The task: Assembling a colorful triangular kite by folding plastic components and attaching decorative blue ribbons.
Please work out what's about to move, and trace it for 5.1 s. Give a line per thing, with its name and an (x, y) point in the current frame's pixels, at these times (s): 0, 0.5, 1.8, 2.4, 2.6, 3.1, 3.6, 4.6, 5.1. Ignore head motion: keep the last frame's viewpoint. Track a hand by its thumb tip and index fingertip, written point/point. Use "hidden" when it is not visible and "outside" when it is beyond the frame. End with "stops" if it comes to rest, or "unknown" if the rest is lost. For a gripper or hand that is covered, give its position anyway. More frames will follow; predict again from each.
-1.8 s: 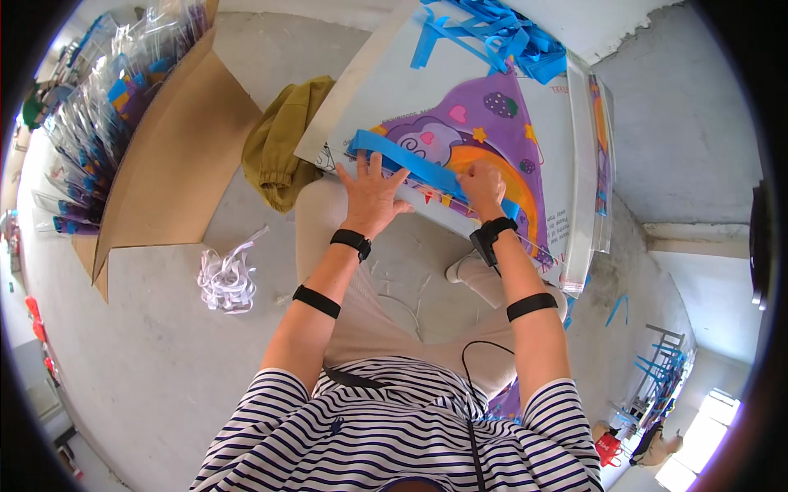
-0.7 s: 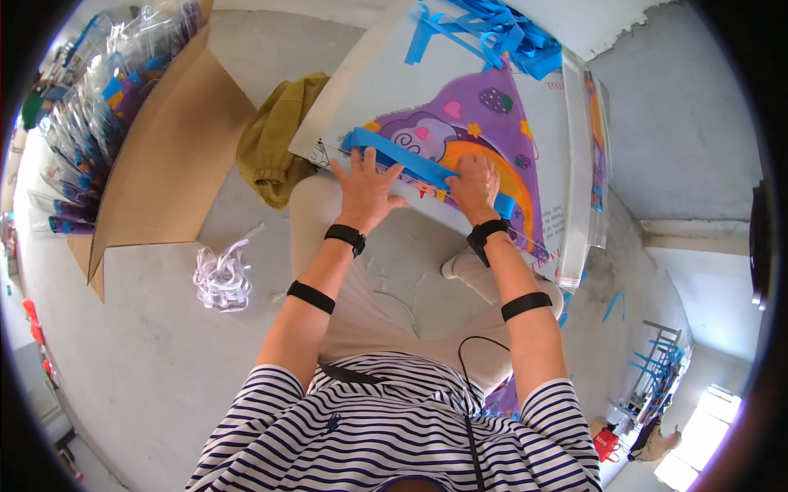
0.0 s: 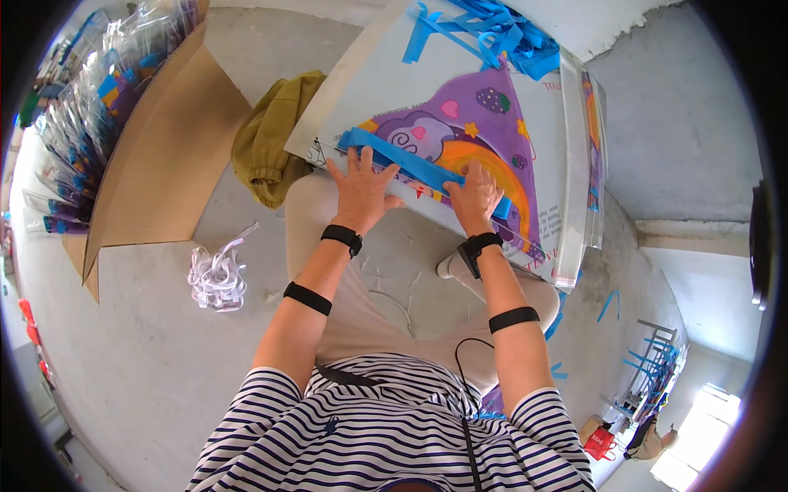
left hand: (398, 203)/(397, 167) (397, 204)/(399, 164) (398, 203)/(399, 164) (395, 198)/(395, 163) (383, 188)/(383, 166) (344, 137)/(337, 142) (366, 138)/(349, 146) (353, 141)/(343, 144) (347, 144)/(335, 141)
right hand: (448, 186)/(463, 173) (452, 186)/(458, 182) (456, 185)/(451, 175) (426, 204)/(427, 179) (425, 203)/(425, 179) (425, 203)/(426, 180) (425, 204)/(425, 178) (424, 205)/(439, 169) (424, 205)/(436, 175)

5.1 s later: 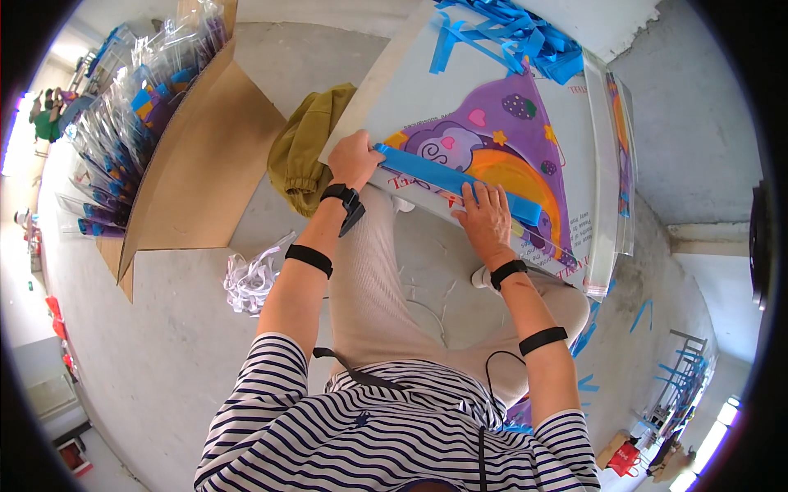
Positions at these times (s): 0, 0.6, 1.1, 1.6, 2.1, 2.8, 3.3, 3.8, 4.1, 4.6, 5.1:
left hand: (379, 155)/(368, 152) (384, 160)/(388, 162) (391, 174)/(392, 163) stops
right hand: (456, 214)/(467, 184) (454, 215)/(466, 185) (458, 212)/(466, 184) (459, 212)/(469, 186) (479, 195)/(486, 191) (491, 200)/(492, 190) (492, 192)/(495, 182) (498, 203)/(508, 201) (505, 200)/(510, 197) (499, 212)/(508, 205) (507, 213)/(516, 206)

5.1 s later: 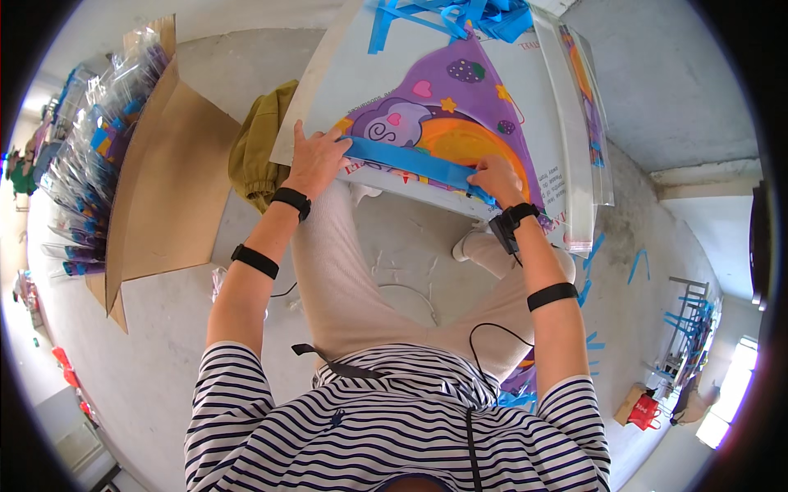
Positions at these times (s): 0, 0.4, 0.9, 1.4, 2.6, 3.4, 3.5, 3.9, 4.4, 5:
folded blue ribbon tail: (416, 161) (417, 161) (419, 161) (416, 162) (415, 164) (413, 162) (411, 162) (408, 155) (401, 140) (414, 157)
left hand: (344, 162)/(348, 146) (343, 162)/(348, 143) (343, 161)/(348, 145) (343, 161)/(347, 144) (341, 161)/(347, 144) (345, 160)/(349, 143) (345, 160)/(349, 143) (341, 152)/(346, 143) (335, 137)/(338, 142) (331, 153)/(346, 143)
right hand: (472, 181)/(481, 173) (475, 179)/(478, 172) (484, 179)/(486, 173) (481, 183)/(486, 176) (482, 188)/(465, 173) (465, 194)/(466, 186) (466, 192)/(467, 185) (472, 181)/(467, 176) (472, 177)/(468, 173) (465, 189)/(444, 160)

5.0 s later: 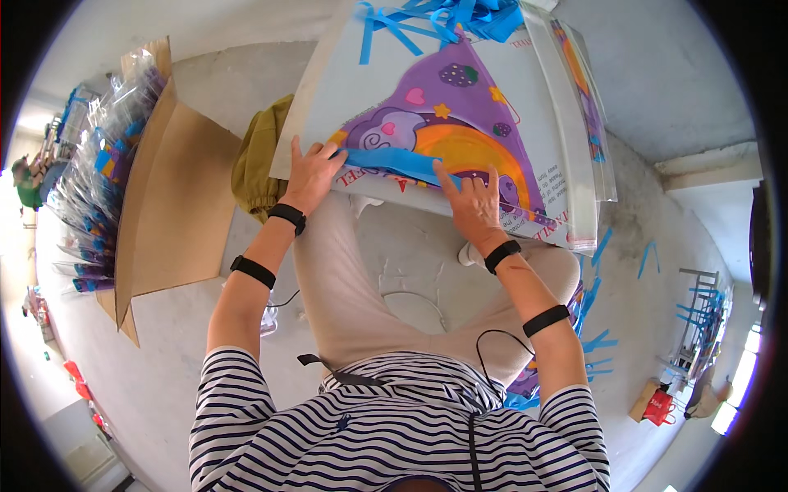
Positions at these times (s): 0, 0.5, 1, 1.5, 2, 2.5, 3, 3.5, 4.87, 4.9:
folded blue ribbon tail: (411, 165) (414, 168) (412, 164) (414, 170) (413, 171) (410, 159) (416, 149) hidden hidden hidden
left hand: (330, 165)/(343, 155) (332, 164)/(344, 153) (336, 163)/(345, 154) (336, 164)/(366, 155) (337, 165)/(367, 156) (331, 147)/(359, 149) (342, 137)/(354, 135) stops
right hand: (464, 194)/(442, 166) (450, 195)/(445, 183) (439, 191)/(434, 176) (446, 194)/(438, 176) (442, 190)/(432, 175) (443, 169)/(436, 166) (443, 164)/(442, 160) (446, 167)/(445, 162) (450, 165)/(421, 145) (452, 166)/(422, 146)

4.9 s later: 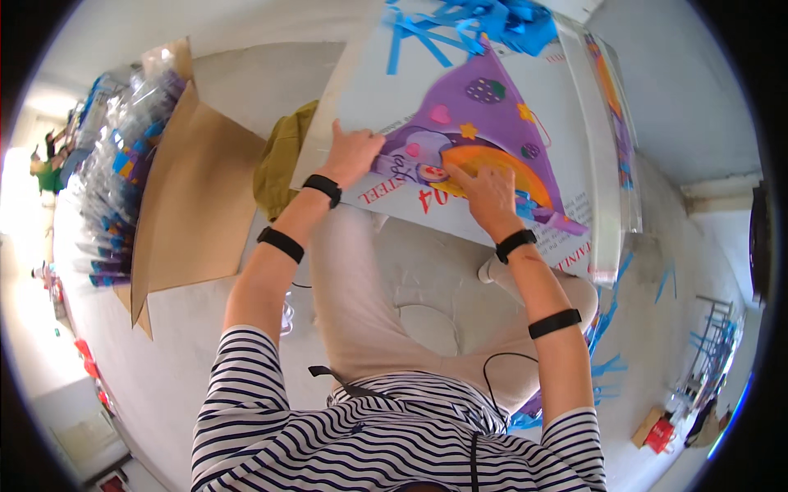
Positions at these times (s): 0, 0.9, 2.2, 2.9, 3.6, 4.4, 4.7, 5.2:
left hand: (369, 149)/(376, 146) (431, 206)/(419, 165) (352, 156)/(347, 155) (351, 152)/(350, 151) (403, 204)/(400, 159) (389, 199)/(382, 156) (412, 191)/(406, 153) (427, 191)/(407, 159)
right hand: (478, 187)/(449, 165) (482, 185)/(447, 167) (482, 186)/(450, 164) (478, 189)/(444, 169) (478, 189)/(451, 168) (410, 208)/(419, 169) stops

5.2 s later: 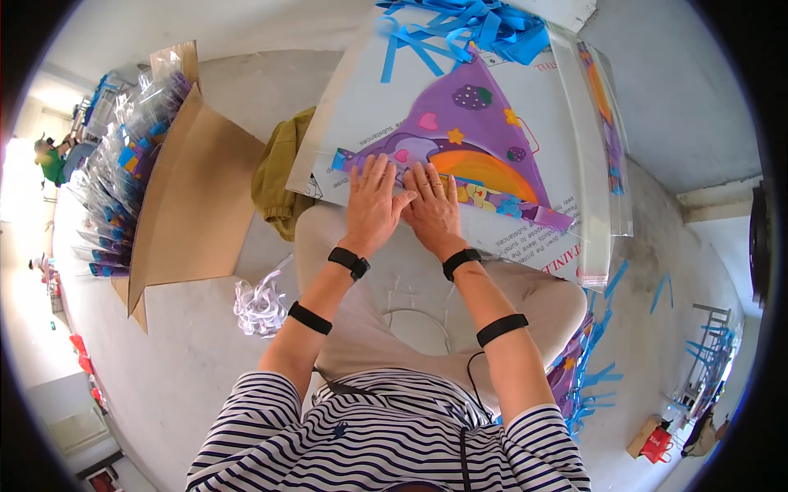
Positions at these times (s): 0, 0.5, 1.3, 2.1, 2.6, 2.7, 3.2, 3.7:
left hand: (415, 193)/(396, 163) (422, 189)/(420, 173) (432, 201)/(432, 177) (438, 221)/(434, 179) (437, 221)/(435, 178) (437, 222)/(435, 177) (432, 209)/(429, 175) (429, 201)/(430, 173)
right hand: (403, 207)/(409, 172) (443, 193)/(446, 171) (467, 187)/(477, 187) (488, 215)/(499, 194) (534, 213)/(539, 214) (536, 214)/(543, 216) (545, 224)/(551, 222) (526, 228)/(526, 206)

